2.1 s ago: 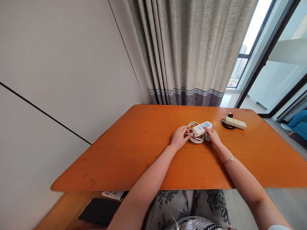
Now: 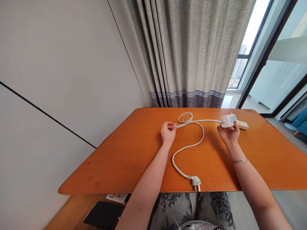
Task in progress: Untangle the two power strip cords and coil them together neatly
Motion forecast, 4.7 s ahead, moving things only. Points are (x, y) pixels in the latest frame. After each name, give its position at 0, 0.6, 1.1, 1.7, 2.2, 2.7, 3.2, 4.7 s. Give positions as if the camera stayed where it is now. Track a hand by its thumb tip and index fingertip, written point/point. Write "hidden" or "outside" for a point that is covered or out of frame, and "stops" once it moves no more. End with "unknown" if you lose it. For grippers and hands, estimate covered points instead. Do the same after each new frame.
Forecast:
white power strip with white cord: (228, 120) (232, 118) (239, 118) (246, 121) (251, 122) (272, 133) hidden (258, 131)
cream power strip with black cord: (241, 124) (241, 124) (241, 124) (241, 124) (241, 124) (241, 124) (241, 124) (234, 124)
left hand: (175, 125)/(172, 125) (182, 131)/(179, 128) (185, 138)/(185, 138) (134, 131)/(122, 130) (180, 133)/(180, 124) (179, 134)/(177, 133) (180, 139)/(180, 129) (186, 139)/(186, 128)
right hand: (234, 120)/(230, 119) (238, 119)/(232, 121) (243, 121)/(238, 122) (246, 122)/(241, 123) (254, 122)/(249, 125) (276, 131)/(274, 132) unknown

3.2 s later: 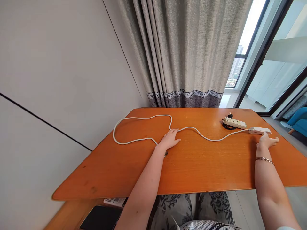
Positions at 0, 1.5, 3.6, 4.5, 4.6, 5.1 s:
cream power strip with black cord: (235, 123) (233, 124) (263, 131) (267, 139) stops
left hand: (179, 139)/(178, 129) (185, 139)/(185, 129) (159, 120)/(162, 118) (167, 135)/(166, 131) (166, 136)/(166, 130) (182, 137)/(183, 129)

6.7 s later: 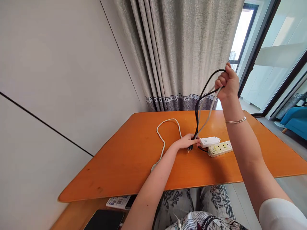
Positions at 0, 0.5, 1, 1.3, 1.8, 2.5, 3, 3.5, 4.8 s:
white power strip with white cord: (210, 141) (183, 132) (180, 134) (180, 133) (177, 127) (177, 129) (179, 128) (178, 133) (189, 143)
cream power strip with black cord: (221, 148) (197, 147) (190, 143) (189, 144) (190, 138) (186, 139) (187, 140) (187, 138) (206, 146)
left hand: (202, 140)/(199, 142) (174, 110)/(178, 118) (170, 99)/(177, 111) (168, 98)/(176, 111) (153, 99)/(161, 107) (160, 101)/(168, 108) (166, 100)/(174, 108) (189, 112)/(190, 121) (194, 129)/(193, 130)
right hand: (225, 63)/(226, 67) (222, 101)/(225, 100) (211, 111)/(211, 111) (207, 114)/(206, 109) (199, 117)/(200, 118) (209, 110)/(206, 108) (202, 123)/(197, 124) (192, 143)/(186, 143) (203, 111)/(196, 110)

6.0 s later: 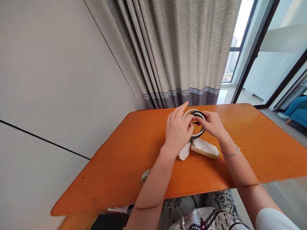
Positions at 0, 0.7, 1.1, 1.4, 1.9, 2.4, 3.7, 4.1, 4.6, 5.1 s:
white power strip with white cord: (185, 151) (186, 151) (191, 151) (192, 151) (197, 159) (194, 151) (193, 159) (191, 155) (194, 147) (191, 156)
cream power strip with black cord: (206, 148) (207, 149) (211, 150) (211, 151) (210, 156) (209, 155) (210, 160) (210, 163) (212, 159) (213, 164)
left hand: (189, 122)/(193, 118) (192, 124)/(194, 121) (198, 127)/(201, 125) (201, 129)/(195, 135) (195, 120)/(194, 121) (203, 136)/(198, 105) (204, 140)/(203, 114) (195, 131)/(199, 117) (183, 126)/(180, 123) (185, 119)/(188, 114)
right hand: (194, 116)/(196, 120) (193, 118)/(197, 118) (195, 118)/(199, 114) (197, 116)/(199, 114) (195, 120)/(190, 113) (202, 109)/(197, 109) (211, 112)/(209, 118) (206, 116)/(205, 121) (221, 103)/(220, 112) (205, 114)/(201, 119)

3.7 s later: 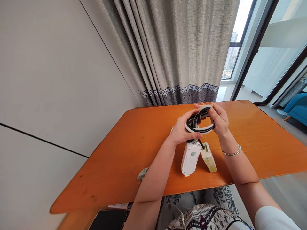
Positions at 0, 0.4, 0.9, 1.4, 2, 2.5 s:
white power strip with white cord: (191, 158) (189, 154) (193, 145) (189, 154) (190, 149) (208, 140)
cream power strip with black cord: (209, 158) (208, 161) (210, 157) (212, 162) (210, 156) (218, 145)
left hand: (202, 138)/(201, 111) (193, 129)/(197, 114) (181, 124)/(179, 120) (183, 116)/(186, 111) (199, 131)/(200, 109) (207, 146)/(216, 130)
right hand: (210, 109)/(207, 115) (205, 113)/(203, 119) (220, 100)/(218, 109) (203, 111)/(200, 116) (222, 96)/(216, 104) (252, 93)/(239, 99)

